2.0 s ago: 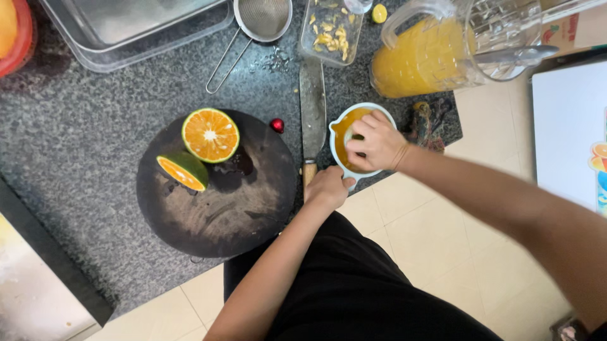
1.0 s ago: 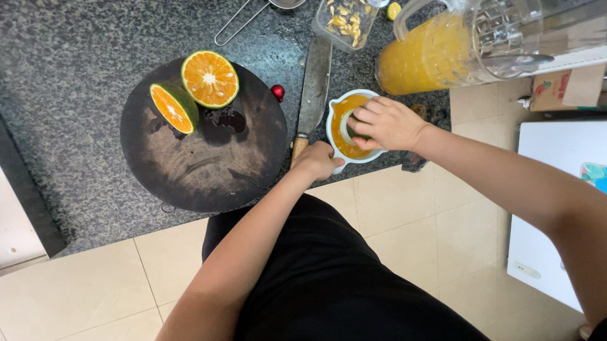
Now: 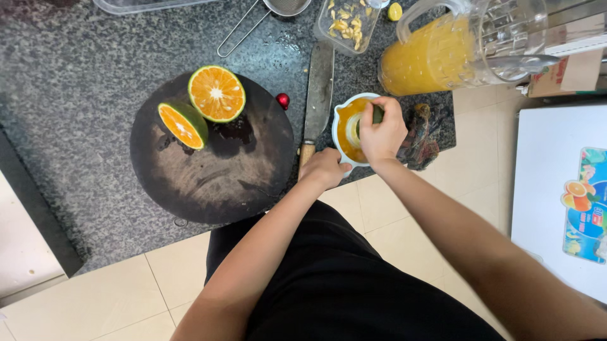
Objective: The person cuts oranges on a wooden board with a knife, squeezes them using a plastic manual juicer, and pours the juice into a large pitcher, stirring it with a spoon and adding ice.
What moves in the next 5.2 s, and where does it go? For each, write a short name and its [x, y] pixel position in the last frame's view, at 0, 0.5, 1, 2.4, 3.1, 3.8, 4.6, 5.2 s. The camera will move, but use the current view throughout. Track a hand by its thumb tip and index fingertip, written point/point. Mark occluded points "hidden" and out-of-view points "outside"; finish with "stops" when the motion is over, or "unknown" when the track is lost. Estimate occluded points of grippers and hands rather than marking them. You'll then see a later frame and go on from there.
white plastic citrus juicer: [361, 130] [361, 127] [361, 121] [357, 118] [360, 119] [361, 114] [372, 112] [372, 112]
green-skinned orange half: [373, 117] [366, 123] [372, 121] [369, 113] [371, 129] [398, 107] [402, 193] hidden
left hand: [350, 165]/[339, 163] [348, 163]/[339, 162] [349, 161]/[337, 161] [350, 161]/[339, 158] [350, 159]/[339, 157] [350, 159]/[337, 154] [347, 156]/[337, 145] [334, 157]/[334, 139]
right hand: [369, 104]/[376, 102] [357, 107]/[367, 114] [388, 89]/[375, 103] [368, 94]/[376, 91] [368, 144]/[363, 119] [425, 86]/[403, 83] [428, 183]/[410, 176] [340, 199]/[334, 199]

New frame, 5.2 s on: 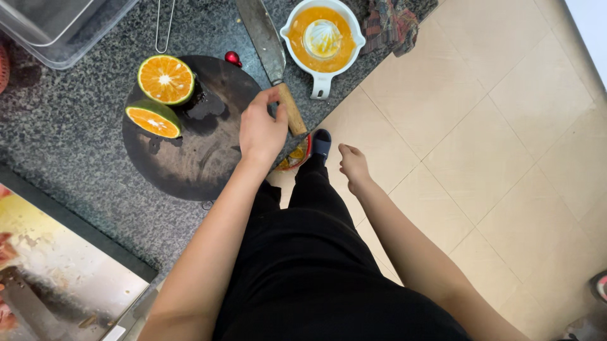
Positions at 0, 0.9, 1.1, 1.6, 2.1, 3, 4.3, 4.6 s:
white plastic citrus juicer: [322, 39] [322, 39] [322, 39] [322, 39] [324, 51] [340, 56] [338, 49] [340, 51]
green-skinned orange half: [166, 80] [166, 80] [171, 77] [351, 61] [333, 38] [348, 58] [346, 43] [348, 51]
left hand: [282, 106]/[276, 89] [206, 108]/[120, 54] [217, 92]/[134, 36] [393, 88]/[348, 19] [325, 84]/[324, 94] [331, 92]/[329, 100] [330, 87]/[329, 92] [330, 87]/[329, 92]
right hand: [342, 145]/[341, 147] [353, 71]/[351, 70] [349, 75]/[345, 71] [385, 20]/[346, 44] [339, 56]/[328, 24] [328, 67]/[319, 55] [343, 64]/[316, 43] [344, 68]/[325, 57]

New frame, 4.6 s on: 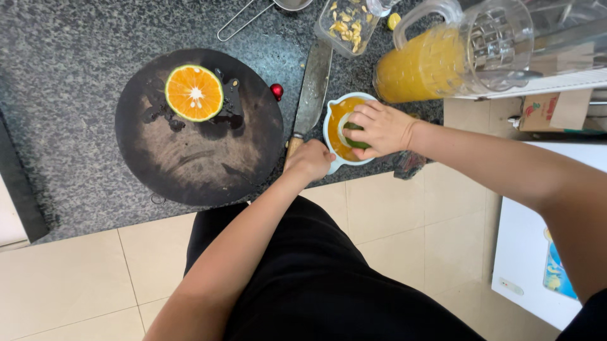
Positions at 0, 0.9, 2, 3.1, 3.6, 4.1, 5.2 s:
green-skinned orange half: [358, 132] [357, 121] [365, 123] [371, 105] [368, 120] [358, 124] [368, 128]
right hand: [355, 151]/[347, 133] [346, 113]/[355, 114] [358, 137]/[360, 111] [368, 88]/[374, 89] [355, 141]/[357, 112] [350, 135]/[353, 112] [362, 149]/[359, 111]

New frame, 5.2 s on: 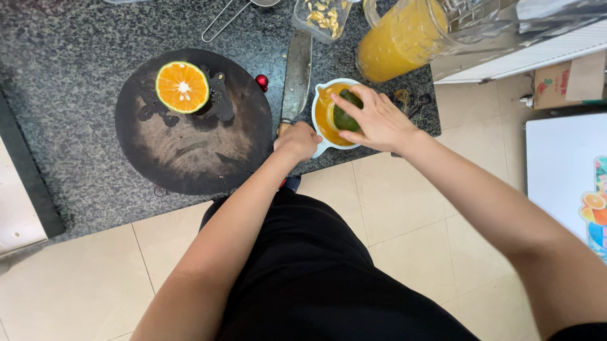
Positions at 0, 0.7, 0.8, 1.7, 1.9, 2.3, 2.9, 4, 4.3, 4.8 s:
white plastic citrus juicer: [340, 114] [342, 114] [340, 114] [341, 115] [343, 115] [342, 114] [342, 113] [349, 123] [346, 122] [351, 119]
green-skinned orange half: [347, 111] [340, 110] [337, 103] [348, 115] [344, 116] [346, 97] [384, 107] [306, 206] hidden hidden
dark patterned rag: [403, 102] [403, 102] [403, 102] [403, 102] [403, 102] [403, 102] [403, 102] [403, 102] [403, 102] [421, 134]
right hand: [344, 133]/[335, 95] [331, 112]/[340, 100] [329, 102]/[341, 97] [347, 137]/[333, 100] [339, 132]/[338, 105] [336, 93]/[348, 92] [415, 88]/[383, 81] [322, 199]/[313, 197] [313, 201]/[312, 201] [406, 120]/[425, 100]

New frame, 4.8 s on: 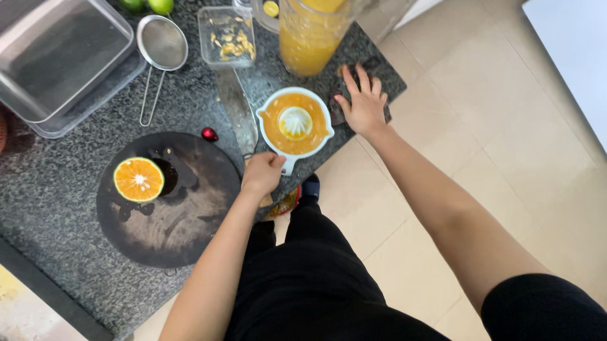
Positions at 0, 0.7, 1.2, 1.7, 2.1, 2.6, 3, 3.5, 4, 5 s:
white plastic citrus juicer: [295, 123] [293, 125] [289, 119] [274, 106] [284, 69] [303, 37] [308, 18] outside outside outside
perforated metal ladle: hidden [349, 0] [349, 0] outside outside outside outside outside stops
dark patterned rag: [356, 102] [332, 77] [343, 87] stops
left hand: [283, 158]/[280, 164] [289, 158]/[293, 160] [280, 154]/[284, 157] [259, 144]/[267, 153] [271, 117]/[281, 125] [290, 92]/[302, 109] [291, 76]/[303, 97] [284, 24]/[293, 44] outside/[291, 16] outside/[292, 3]
right hand: [340, 96]/[345, 70] [336, 56]/[334, 59] outside outside outside outside outside outside outside outside

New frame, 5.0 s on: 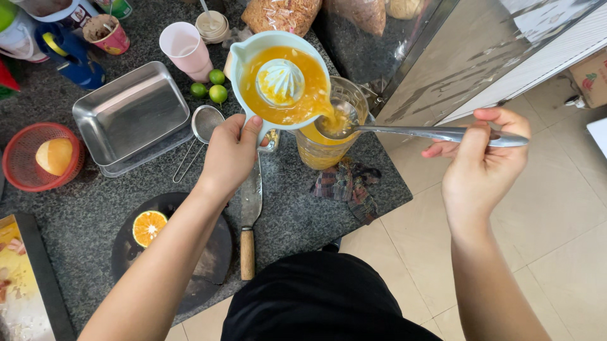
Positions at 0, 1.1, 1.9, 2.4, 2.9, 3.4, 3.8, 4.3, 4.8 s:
white plastic citrus juicer: [281, 81] [281, 80] [281, 79] [286, 80] [286, 78] [272, 75] [251, 78] [201, 96] [157, 122]
perforated metal ladle: [417, 131] [416, 132] [389, 133] [391, 129] [392, 135] [398, 134] [396, 133] [350, 117] [268, 148]
left hand: [260, 118]/[266, 129] [261, 118]/[267, 129] [258, 115]/[269, 128] [262, 116]/[272, 130] [261, 115]/[271, 129] [246, 114]/[258, 126] [227, 117]/[241, 129] [185, 136]/[201, 146] [146, 161]/[165, 169]
right hand: [480, 121]/[482, 119] [482, 123]/[481, 121] [446, 127]/[442, 120] [448, 124]/[447, 117] [450, 130]/[448, 124] [457, 132]/[456, 128] [462, 128]/[462, 122] [411, 123]/[409, 114] [286, 183]/[269, 182]

